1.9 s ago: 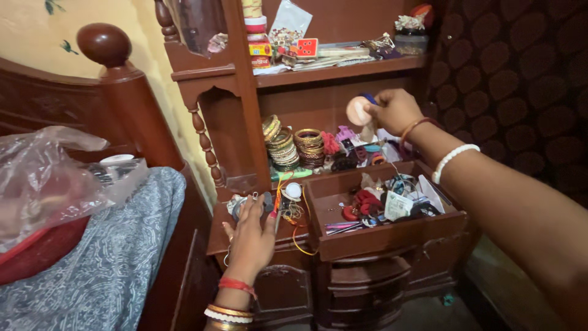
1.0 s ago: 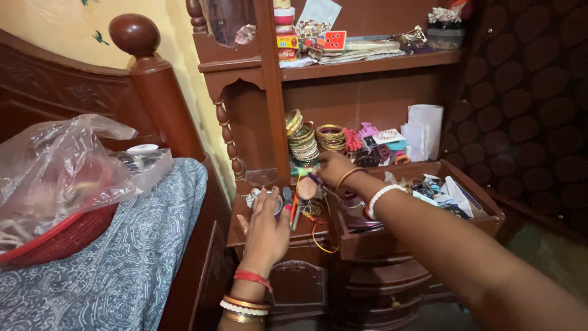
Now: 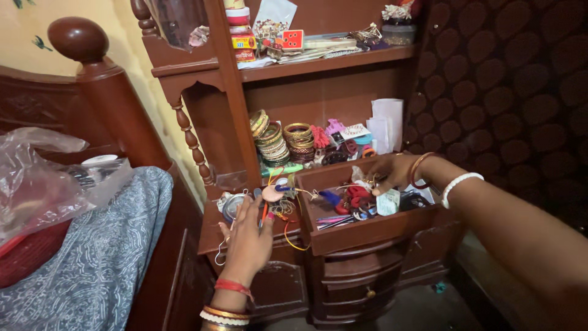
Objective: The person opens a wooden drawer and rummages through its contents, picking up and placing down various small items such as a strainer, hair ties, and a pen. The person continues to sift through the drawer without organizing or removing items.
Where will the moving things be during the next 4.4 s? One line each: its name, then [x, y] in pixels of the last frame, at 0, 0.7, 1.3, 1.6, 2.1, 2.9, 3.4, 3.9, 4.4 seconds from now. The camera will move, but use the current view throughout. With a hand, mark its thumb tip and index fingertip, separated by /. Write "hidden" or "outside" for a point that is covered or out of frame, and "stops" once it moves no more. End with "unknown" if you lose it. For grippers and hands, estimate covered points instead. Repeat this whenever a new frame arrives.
small white printed packet: [388, 202] [388, 202] [385, 206] [376, 180] [312, 150] [258, 182] [253, 218] stops
blue tassel with cord: [331, 198] [331, 198] [331, 198] [331, 198] [331, 198] [331, 198] [331, 198] [331, 198] [325, 212]
left hand: [269, 219]/[257, 195] [269, 217]/[257, 196] [268, 216]/[254, 194] [267, 215]/[252, 194] [262, 215]/[248, 194] stops
right hand: [377, 196]/[369, 179] [377, 206]/[374, 197] [373, 196]/[373, 196] [366, 166]/[367, 165] [309, 131]/[317, 131] [272, 165]/[275, 171] [307, 163]/[305, 164] [304, 192]/[310, 175] [309, 198]/[313, 184]

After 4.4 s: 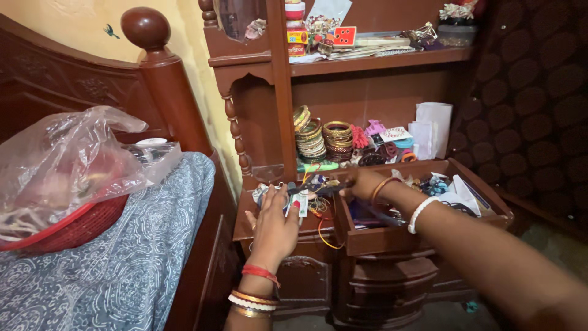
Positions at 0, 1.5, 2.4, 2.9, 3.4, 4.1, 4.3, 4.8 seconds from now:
blue tassel with cord: [358, 210] [332, 220] stops
bunch of red, black and white hair ties: [388, 196] [388, 196] [388, 196] [385, 192] [384, 178] [305, 178] [299, 187] [311, 183]
left hand: [295, 207]/[284, 185] [305, 240]/[302, 218] [313, 214]/[302, 187] [320, 213]/[310, 186] [310, 209]/[299, 183] [300, 204]/[287, 178] [301, 204]/[287, 177] [310, 207]/[297, 180]
right hand: [341, 194]/[345, 181] [335, 181]/[335, 175] [400, 168]/[402, 167] [392, 205]/[395, 186] [386, 174]/[386, 173] [310, 181]/[314, 172] [305, 193]/[304, 183] [394, 162]/[397, 158]

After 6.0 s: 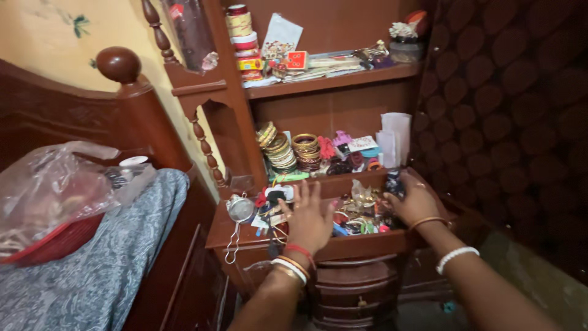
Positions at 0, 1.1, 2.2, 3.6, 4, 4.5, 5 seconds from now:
blue patterned scrunchie: [394, 182] [362, 177] [245, 190] [243, 204] stops
small metal strainer: [240, 210] [240, 210] hidden [219, 208] [218, 213] [218, 209] [216, 208]
left hand: [332, 202]/[315, 181] [336, 217]/[312, 186] [262, 194]/[255, 182] [214, 226]/[211, 225] [215, 229]/[216, 226] [218, 226]/[220, 225] [276, 197]/[263, 180]
right hand: [387, 195]/[402, 175] [368, 197]/[372, 174] [337, 219]/[356, 208] [342, 220]/[357, 211] [342, 219]/[357, 211] [344, 219]/[355, 210] [347, 218]/[355, 210]

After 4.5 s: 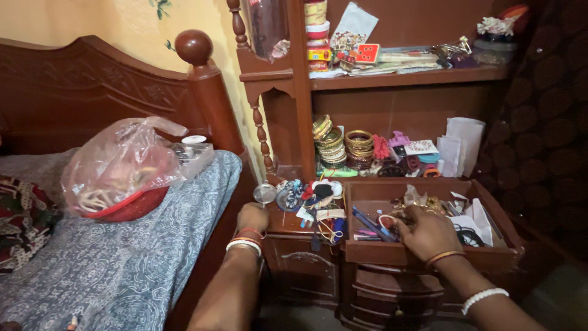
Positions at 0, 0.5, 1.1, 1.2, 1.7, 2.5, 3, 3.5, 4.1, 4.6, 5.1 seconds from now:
small plastic pouch with gold chain: [415, 198] [415, 198] [415, 198] [415, 198] [415, 194] [419, 192] [423, 169] [415, 135] [386, 113] [327, 96] [314, 169]
left hand: [263, 209]/[264, 209] [328, 190]/[317, 172] [375, 207]/[361, 189] [373, 206]/[360, 189] [374, 206]/[359, 190] [371, 206]/[356, 191] [371, 205]/[355, 189] [370, 207]/[354, 189] [373, 209]/[362, 204] [370, 210]/[361, 205] [377, 208]/[365, 191]
right hand: [395, 222]/[407, 214] [398, 221]/[407, 214] [429, 203]/[424, 195] [437, 192]/[436, 185] [410, 207]/[416, 197] [424, 181]/[423, 181] [427, 159]/[427, 158] [421, 120]/[422, 120] [400, 97]/[397, 95] [338, 79]/[339, 74] [316, 159]/[320, 161]

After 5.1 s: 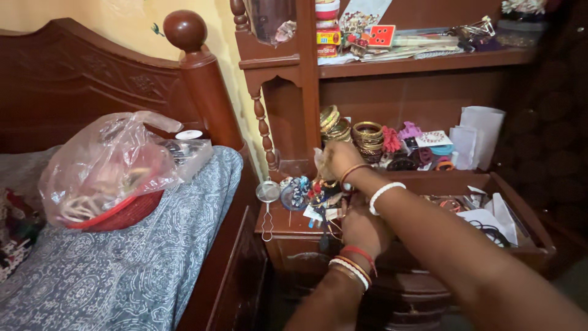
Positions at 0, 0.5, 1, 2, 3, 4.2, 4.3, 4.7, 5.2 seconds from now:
small plastic pouch with gold chain: [322, 165] [312, 174] [326, 170] stops
left hand: [396, 208]/[381, 189] [393, 212]/[384, 202] [384, 207]/[371, 192] [380, 207]/[366, 188] [380, 207]/[370, 188] [279, 203]/[280, 203] [281, 202]/[281, 203] [287, 202]/[285, 202] [325, 184]/[325, 185]
right hand: [323, 154]/[327, 156] [325, 182]/[305, 168] [378, 154]/[372, 147] [421, 199]/[414, 191] [429, 189]/[428, 188] [395, 208]/[407, 208] [393, 209]/[405, 210] [392, 212]/[405, 212] [411, 202]/[411, 203]

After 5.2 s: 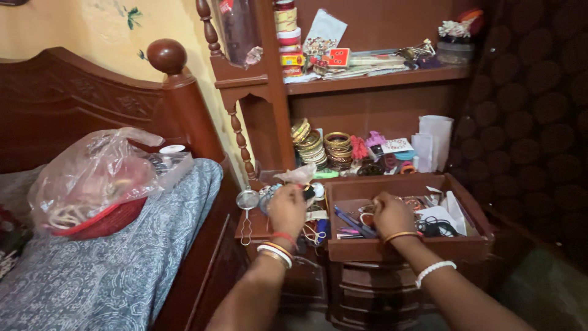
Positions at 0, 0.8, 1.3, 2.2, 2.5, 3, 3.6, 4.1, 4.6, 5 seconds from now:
blue pens: [352, 222] hidden hidden [376, 185] [369, 186] [365, 185] [287, 171] [263, 189] [263, 193] [265, 199]
left hand: [298, 187]/[298, 188] [347, 198]/[339, 189] [345, 198]/[329, 183] [364, 209]/[350, 196] [361, 209]/[356, 200] [360, 208]/[357, 201] [292, 194]/[287, 188] [268, 206]/[257, 208] [270, 206]/[256, 209] [261, 200]/[253, 202]
right hand: [376, 201]/[377, 202] [364, 212]/[368, 206] [349, 205]/[352, 204] [369, 185]/[373, 187] [365, 186]/[367, 187] [364, 186]/[368, 188] [358, 214]/[370, 211] [361, 216]/[372, 215] stops

